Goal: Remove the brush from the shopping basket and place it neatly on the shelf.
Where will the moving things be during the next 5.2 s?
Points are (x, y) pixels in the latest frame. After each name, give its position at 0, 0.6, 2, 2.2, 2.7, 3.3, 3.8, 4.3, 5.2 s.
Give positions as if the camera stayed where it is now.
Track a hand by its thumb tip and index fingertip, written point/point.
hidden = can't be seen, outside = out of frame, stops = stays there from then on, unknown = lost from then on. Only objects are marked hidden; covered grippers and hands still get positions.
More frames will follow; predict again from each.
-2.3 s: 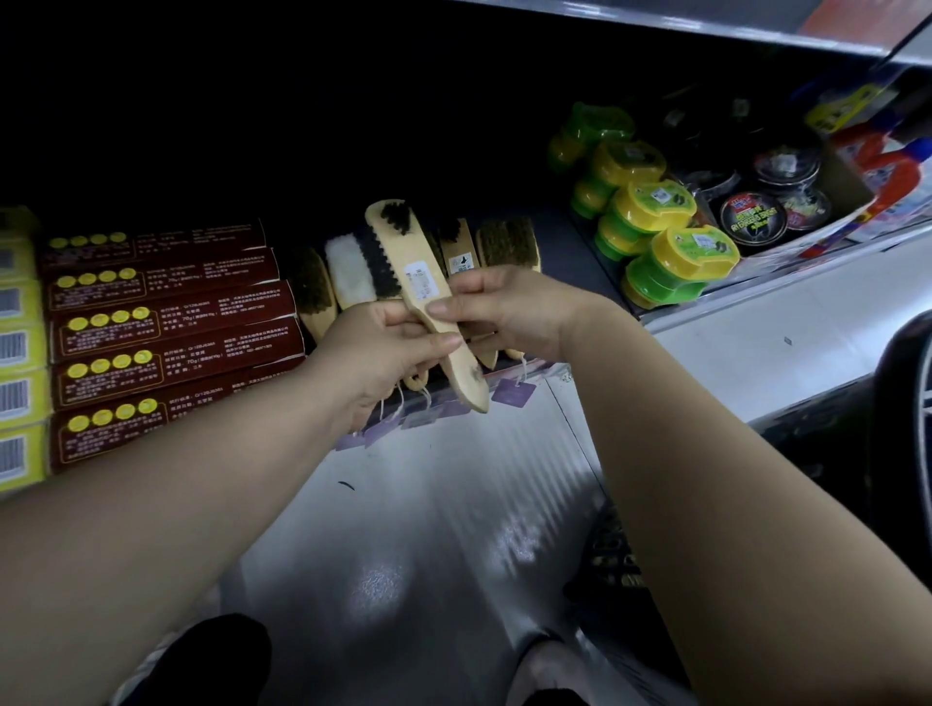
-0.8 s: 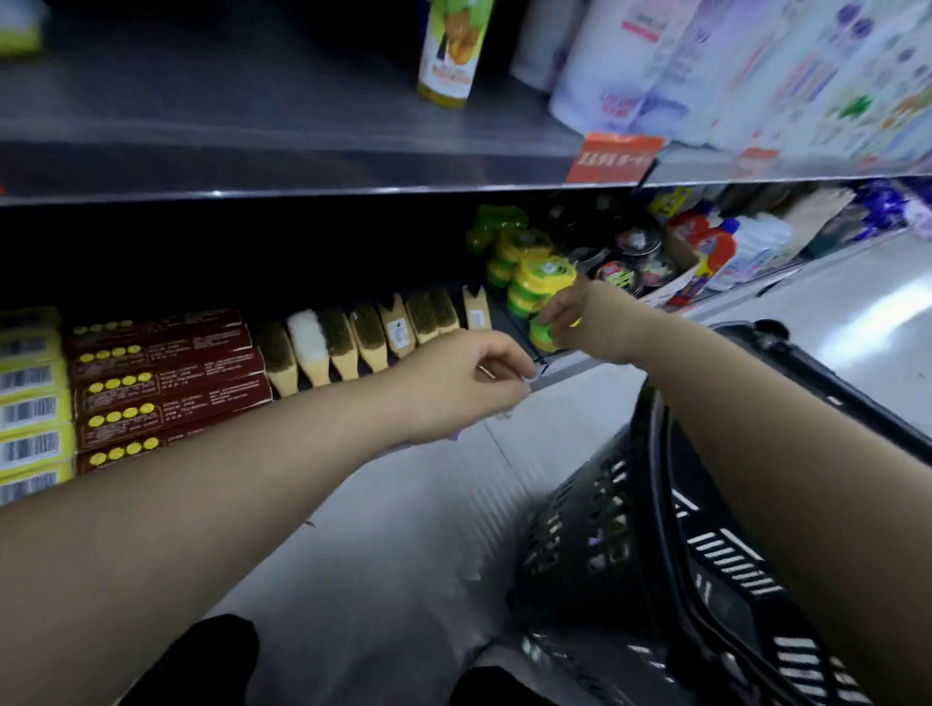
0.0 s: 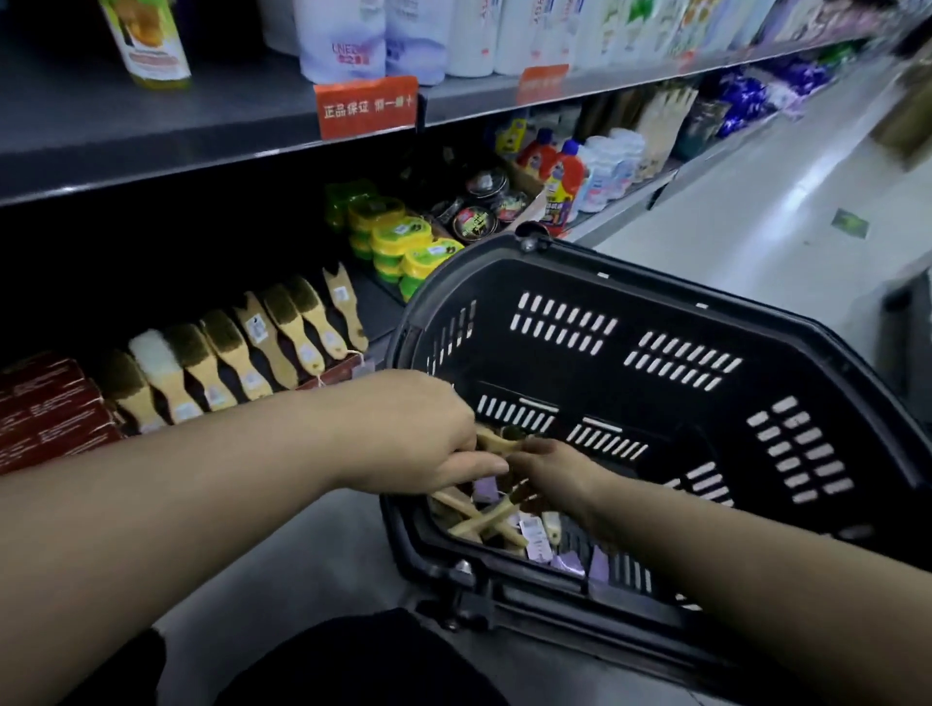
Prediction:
double-sided wooden shoe brush: (492, 440) (491, 424) (497, 376) (490, 367) (490, 359) (482, 346) (485, 332) stops
double-sided wooden shoe brush: hidden (543, 555) (533, 555) (552, 398) (526, 381) (512, 359) (509, 352) stops
wooden shoe brush with brown bristles: hidden hidden hidden hidden hidden hidden (487, 486) (529, 377) (517, 377)
wooden shoe brush with brown bristles: hidden (467, 508) (467, 508) (467, 508) (467, 508) (467, 508) (467, 508) (467, 508) (478, 533)
left hand: (507, 461)/(426, 462) (464, 463)/(450, 457) (496, 393)/(512, 394) (495, 371)/(510, 378) (487, 358)/(508, 378) (502, 400)/(494, 382) (503, 386)/(503, 385) (533, 380)/(524, 383) (515, 404)/(503, 386)
right hand: (499, 459)/(489, 468) (492, 494)/(490, 499) (537, 569)/(528, 567) (525, 416)/(530, 424) (514, 389)/(489, 392) (489, 455)/(489, 458) (488, 495)/(481, 494) (517, 407)/(500, 413) (486, 550)/(488, 558)

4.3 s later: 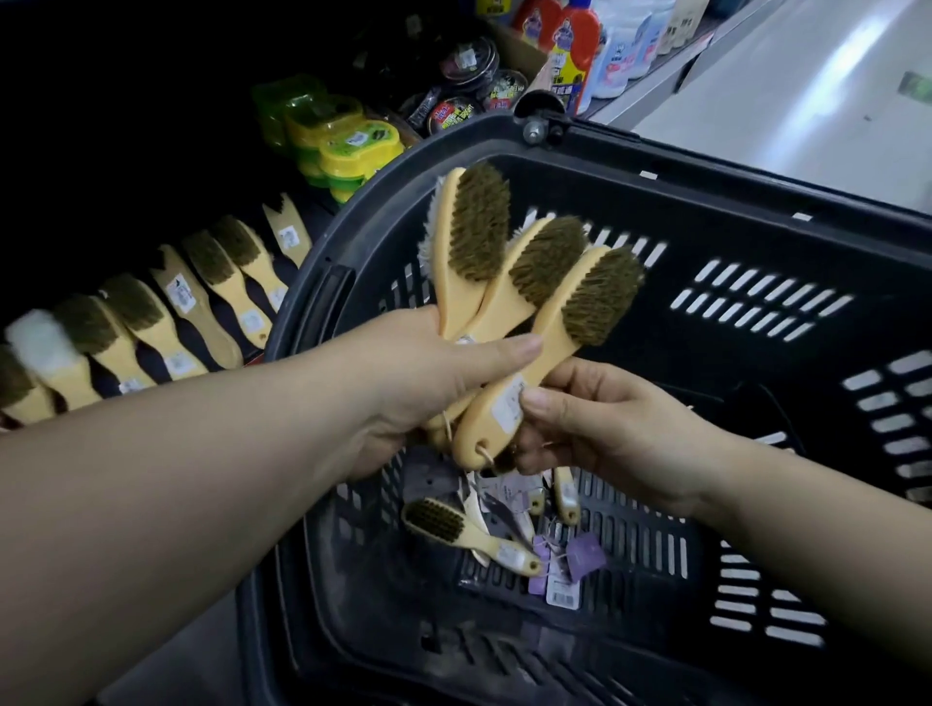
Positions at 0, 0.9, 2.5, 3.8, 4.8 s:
double-sided wooden shoe brush: (462, 277) (465, 274) outside outside outside
double-sided wooden shoe brush: (510, 298) (508, 300) outside outside outside
wooden shoe brush with brown bristles: (546, 349) (529, 345) outside outside (57, 369)
wooden shoe brush with brown bristles: (470, 536) (490, 529) (20, 301) hidden hidden
left hand: (553, 356)/(538, 356) (526, 389)/(506, 360) outside outside outside
right hand: (530, 404)/(504, 408) (501, 552)/(504, 558) (67, 334)/(44, 346) outside (17, 353)/(41, 354)

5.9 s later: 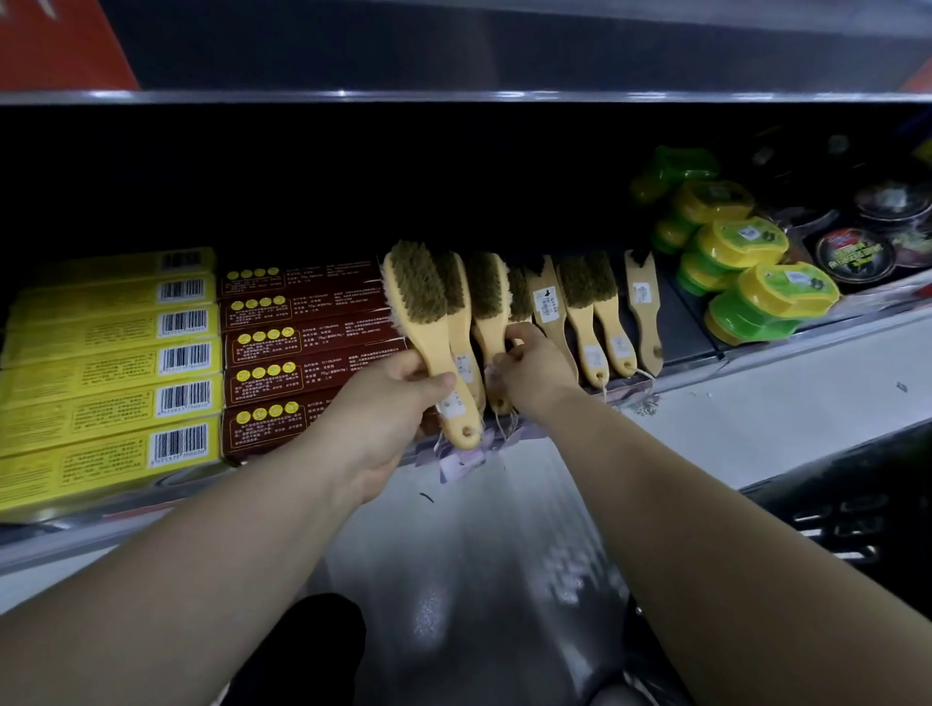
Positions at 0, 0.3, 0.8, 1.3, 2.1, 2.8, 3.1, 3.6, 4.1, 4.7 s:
double-sided wooden shoe brush: (431, 342) (449, 326) (564, 310) (525, 319) stops
wooden brush with white fluffy side: hidden hidden hidden hidden outside (770, 557) (870, 575) outside outside outside
left hand: (452, 382)/(469, 362) (465, 369)/(467, 342) (491, 382)/(502, 351) (481, 409)/(498, 369) outside outside/(871, 593) (924, 582)/(916, 596) outside outside outside
right hand: (504, 349)/(501, 327) (491, 299)/(481, 323) (571, 340)/(570, 309) (538, 353)/(529, 319) outside (798, 588)/(785, 562) (906, 641)/(865, 626) outside/(897, 634) (669, 625)/(682, 585) outside

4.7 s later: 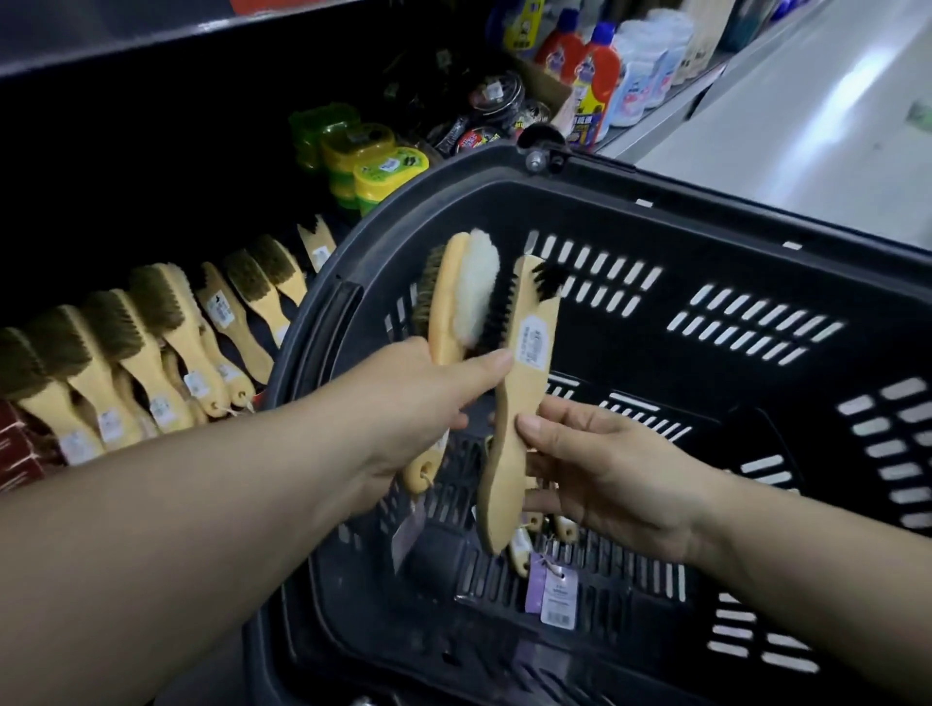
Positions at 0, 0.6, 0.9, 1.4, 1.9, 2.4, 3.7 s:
wooden brush with white fluffy side: (446, 349) (449, 348) (448, 340) (468, 341) (467, 332) (471, 334) (469, 309)
flat wooden brush with black bristles: (518, 400) (516, 414) (460, 495) (434, 502) (439, 479) (512, 389) (504, 361)
wooden shoe brush with brown bristles: (520, 498) (516, 492) (513, 490) (505, 458) (505, 458) (505, 458) (536, 395)
left hand: (521, 356)/(501, 375) (485, 388)/(483, 366) (474, 382)/(480, 367) (490, 378)/(499, 364) (506, 340)/(503, 352) (553, 444)/(543, 376) (557, 394)/(547, 414)
right hand: (516, 424)/(485, 426) (473, 454)/(451, 443) (530, 506)/(528, 511) (426, 517)/(440, 516) (429, 462)/(431, 458) (522, 369)/(497, 372) (520, 425)/(515, 476)

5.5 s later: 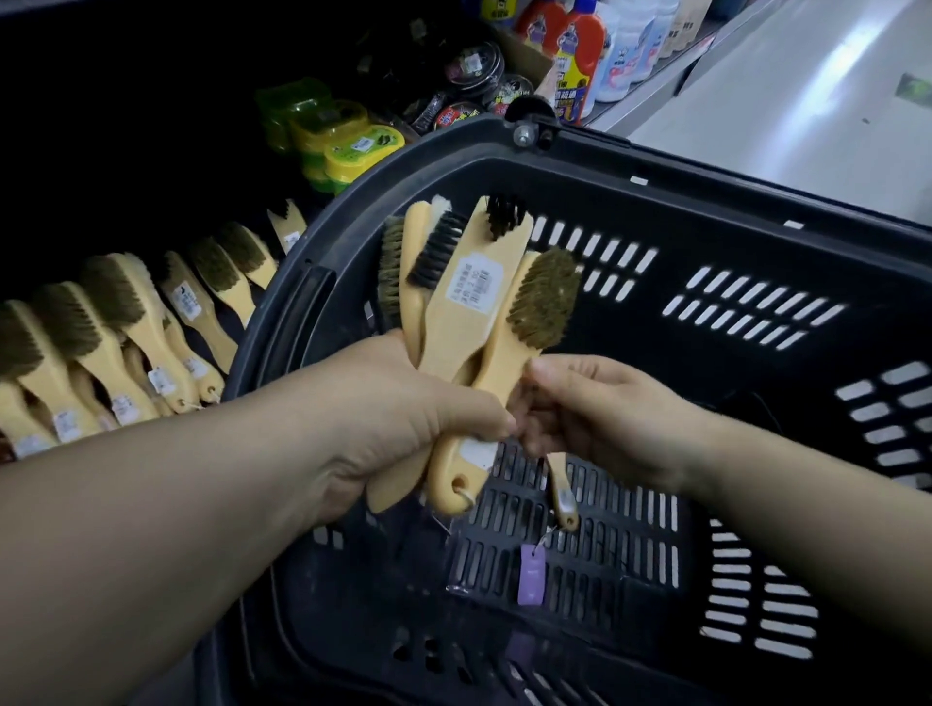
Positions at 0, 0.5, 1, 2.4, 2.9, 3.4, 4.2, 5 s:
wooden brush with white fluffy side: (414, 291) (441, 290) (464, 289) outside outside outside outside outside
flat wooden brush with black bristles: (451, 346) (480, 346) (507, 346) outside outside outside (12, 378) (39, 334)
wooden shoe brush with brown bristles: (502, 371) (532, 371) (560, 371) outside outside (7, 344) (150, 291) (215, 276)
wooden shoe brush with brown bristles: hidden hidden hidden outside outside (39, 418) (84, 375) (118, 330)
wooden shoe brush with brown bristles: (561, 488) (553, 451) (608, 408) (136, 255) (172, 298) (30, 318) stops
right hand: (525, 362)/(505, 410) (543, 477)/(559, 431) (587, 385)/(567, 388) (172, 301)/(165, 294) (218, 323)/(228, 312) (23, 363)/(33, 385) (181, 316)/(170, 310) (254, 309)/(248, 273)

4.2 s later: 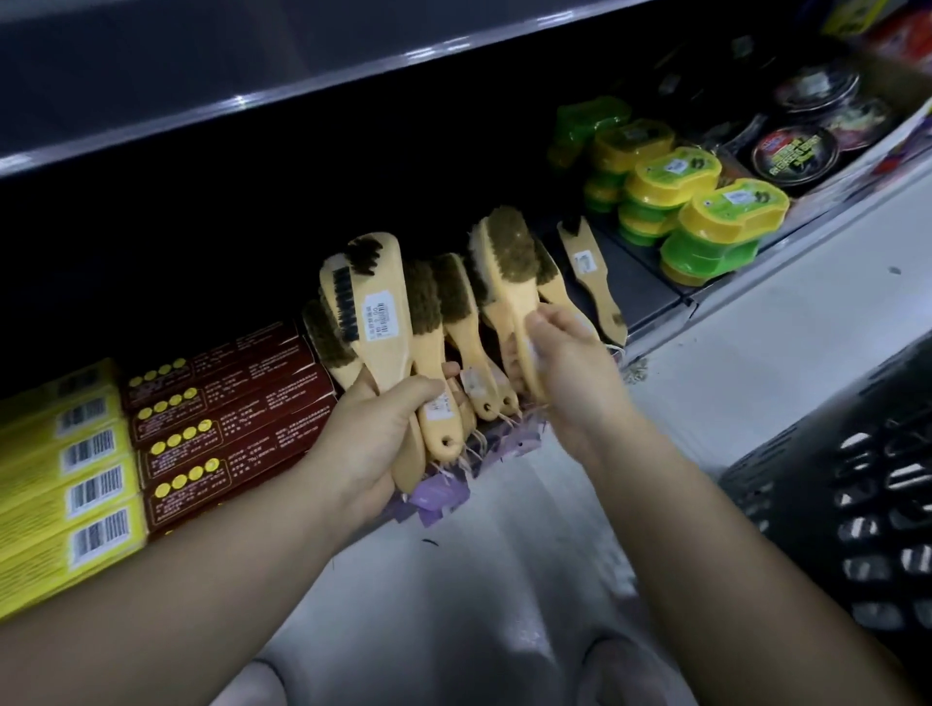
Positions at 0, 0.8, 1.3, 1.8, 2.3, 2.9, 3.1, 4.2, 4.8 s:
wooden brush with white fluffy side: (338, 298) (357, 273) (369, 258) (379, 284) (414, 274) (565, 246) (611, 244) (589, 271) (589, 271)
flat wooden brush with black bristles: (387, 357) (410, 320) (425, 309) (426, 315) (451, 313) (438, 301) (434, 316) (412, 336) (355, 365)
wooden shoe brush with brown bristles: (431, 364) (462, 326) (474, 317) (584, 256) (559, 279) stops
left hand: (441, 387)/(444, 359) (468, 349)/(455, 329) (486, 336)/(464, 306) (474, 337)/(459, 328) (496, 329)/(493, 310) (476, 298)/(482, 328) (465, 304)/(465, 317) (437, 364)/(439, 362) (296, 469)/(285, 429)
right hand: (527, 324)/(512, 315) (552, 324)/(545, 286) (483, 364)/(476, 348) (599, 289)/(592, 284) (589, 322)/(589, 303) (567, 293)/(562, 297) (621, 271)/(616, 276) (435, 390)/(428, 366) (368, 414)/(378, 382)

